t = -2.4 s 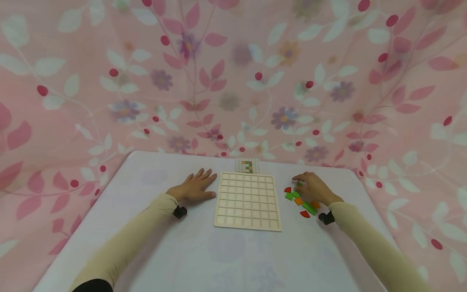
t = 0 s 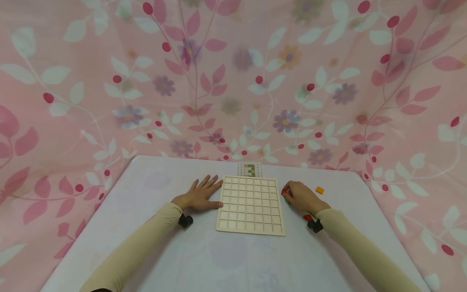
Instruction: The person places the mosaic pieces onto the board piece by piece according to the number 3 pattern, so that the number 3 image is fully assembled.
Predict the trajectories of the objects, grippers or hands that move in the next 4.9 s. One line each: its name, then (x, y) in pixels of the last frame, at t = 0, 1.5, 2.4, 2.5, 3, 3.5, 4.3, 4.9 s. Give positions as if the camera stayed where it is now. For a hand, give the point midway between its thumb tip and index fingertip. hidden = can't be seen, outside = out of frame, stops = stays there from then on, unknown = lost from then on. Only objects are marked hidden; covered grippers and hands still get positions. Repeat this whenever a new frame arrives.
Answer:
red quarter-circle tile: (284, 191) (271, 186) (258, 188) stops
right hand: (283, 194) (270, 189) (257, 190) (257, 190) (256, 190) (254, 191) (258, 186) (292, 182)

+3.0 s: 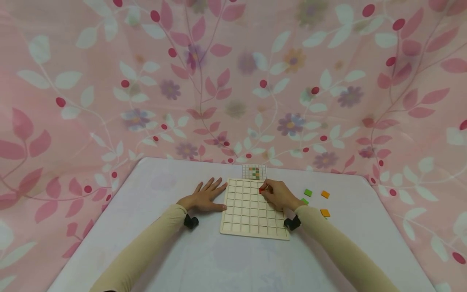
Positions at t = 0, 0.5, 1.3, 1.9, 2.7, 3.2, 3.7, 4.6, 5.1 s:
green square tile: (308, 192) (308, 192) (308, 192) (308, 192) (308, 192) (308, 193) (306, 191) (277, 187) (266, 188)
right hand: (260, 192) (259, 193) (262, 188) (296, 186) (308, 196) (309, 196) (308, 193) (279, 187) (267, 189)

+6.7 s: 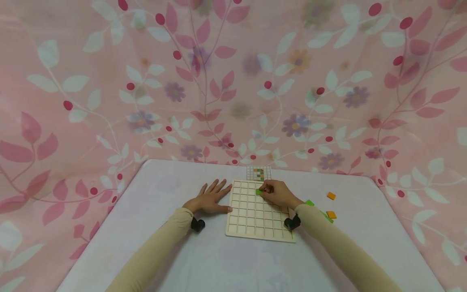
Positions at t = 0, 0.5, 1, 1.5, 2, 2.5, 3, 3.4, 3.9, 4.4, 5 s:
orange square tile: (313, 211) (313, 211) (313, 211) (313, 211) (313, 211) (313, 211) (313, 211) (314, 207) (303, 203) (287, 194) (273, 189)
right hand: (259, 194) (258, 190) (262, 188) (285, 184) (310, 199) (314, 216) (315, 215) (317, 211) (304, 205) (289, 195) (273, 190)

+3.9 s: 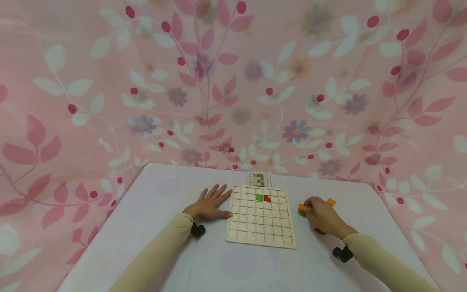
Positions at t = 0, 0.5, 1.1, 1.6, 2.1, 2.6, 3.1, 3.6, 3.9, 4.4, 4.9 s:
orange square tile: (303, 208) (287, 199) (273, 194) (264, 192) (254, 192) (251, 195) stops
right hand: (304, 210) (289, 200) (273, 195) (264, 193) (255, 193) (251, 196) (251, 198) (251, 199) (251, 198) (267, 198) (314, 209)

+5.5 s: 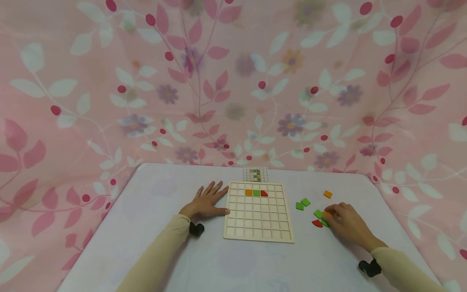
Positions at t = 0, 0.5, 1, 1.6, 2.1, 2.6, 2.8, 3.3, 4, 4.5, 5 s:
green square tile: (319, 213) (317, 214) (316, 213) (306, 205) (284, 198) (270, 197) (266, 198) stops
right hand: (324, 217) (319, 218) (316, 217) (308, 206) (285, 198) (269, 197) (266, 198) (264, 199) stops

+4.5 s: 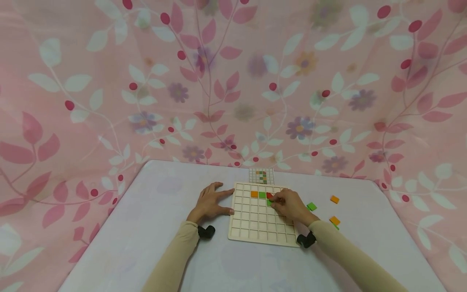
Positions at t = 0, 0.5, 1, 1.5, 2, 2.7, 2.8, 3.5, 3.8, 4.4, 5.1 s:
orange square tile: (334, 199) (334, 199) (334, 199) (334, 199) (334, 199) (335, 200) (334, 200) (335, 201) (333, 201) (312, 203) (296, 209)
right hand: (270, 205) (270, 204) (272, 203) (299, 198) (330, 199) (336, 203) (336, 204) (338, 204) (336, 205) (315, 206) (298, 211)

